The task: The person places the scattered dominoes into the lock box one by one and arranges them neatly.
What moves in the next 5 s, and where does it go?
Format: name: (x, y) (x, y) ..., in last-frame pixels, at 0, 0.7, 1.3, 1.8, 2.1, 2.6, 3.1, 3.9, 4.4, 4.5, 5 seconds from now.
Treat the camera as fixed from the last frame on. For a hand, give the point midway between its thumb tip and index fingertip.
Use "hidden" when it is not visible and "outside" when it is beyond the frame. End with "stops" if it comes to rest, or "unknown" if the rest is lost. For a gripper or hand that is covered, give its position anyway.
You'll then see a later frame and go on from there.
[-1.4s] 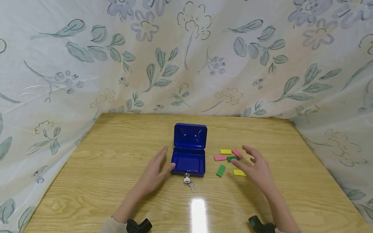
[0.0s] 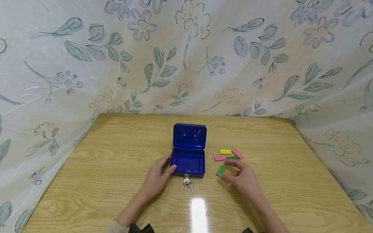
green domino: (221, 171) (220, 172) (220, 172) (221, 172) (222, 171) (223, 170) (222, 169) (222, 166) (218, 163) (217, 162) (214, 160)
right hand: (223, 169) (223, 172) (223, 172) (224, 171) (225, 171) (225, 170) (225, 170) (224, 167) (221, 164) (220, 163) (217, 161)

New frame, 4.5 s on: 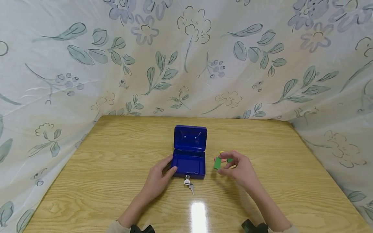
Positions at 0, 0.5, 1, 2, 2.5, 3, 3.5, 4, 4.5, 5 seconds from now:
green domino: (217, 163) (214, 161) (210, 160) (195, 159) (190, 160) (183, 160) (178, 161) (175, 162) stops
right hand: (220, 164) (217, 162) (212, 160) (197, 159) (191, 160) (185, 160) (180, 161) (177, 162) stops

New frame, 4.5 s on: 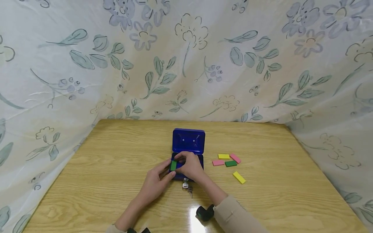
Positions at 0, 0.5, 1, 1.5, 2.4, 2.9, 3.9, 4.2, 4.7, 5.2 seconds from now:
right hand: (175, 166) (175, 166) (175, 166) (175, 166) (180, 165) (183, 164) (214, 165) (230, 165) (247, 166) (245, 173)

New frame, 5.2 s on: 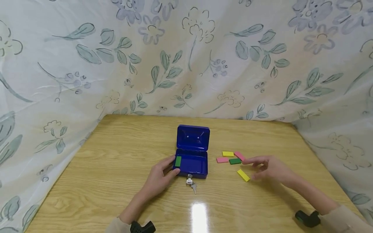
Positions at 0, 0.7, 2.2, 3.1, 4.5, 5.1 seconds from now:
yellow domino: (244, 175) (243, 175) (243, 175) (244, 169) (220, 154) (207, 156)
right hand: (249, 171) (245, 175) (245, 176) (246, 171) (222, 154) (207, 157)

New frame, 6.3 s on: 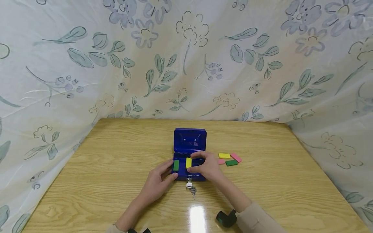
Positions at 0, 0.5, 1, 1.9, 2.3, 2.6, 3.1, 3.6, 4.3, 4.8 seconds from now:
yellow domino: (188, 163) (184, 163) (182, 165) stops

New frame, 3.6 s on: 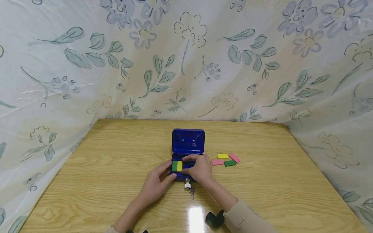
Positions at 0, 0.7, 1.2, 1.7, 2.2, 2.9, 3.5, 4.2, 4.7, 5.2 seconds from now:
right hand: (183, 166) (183, 165) (187, 161) (191, 162) (199, 162) (219, 157) (223, 158) (233, 163) (234, 163) (230, 163)

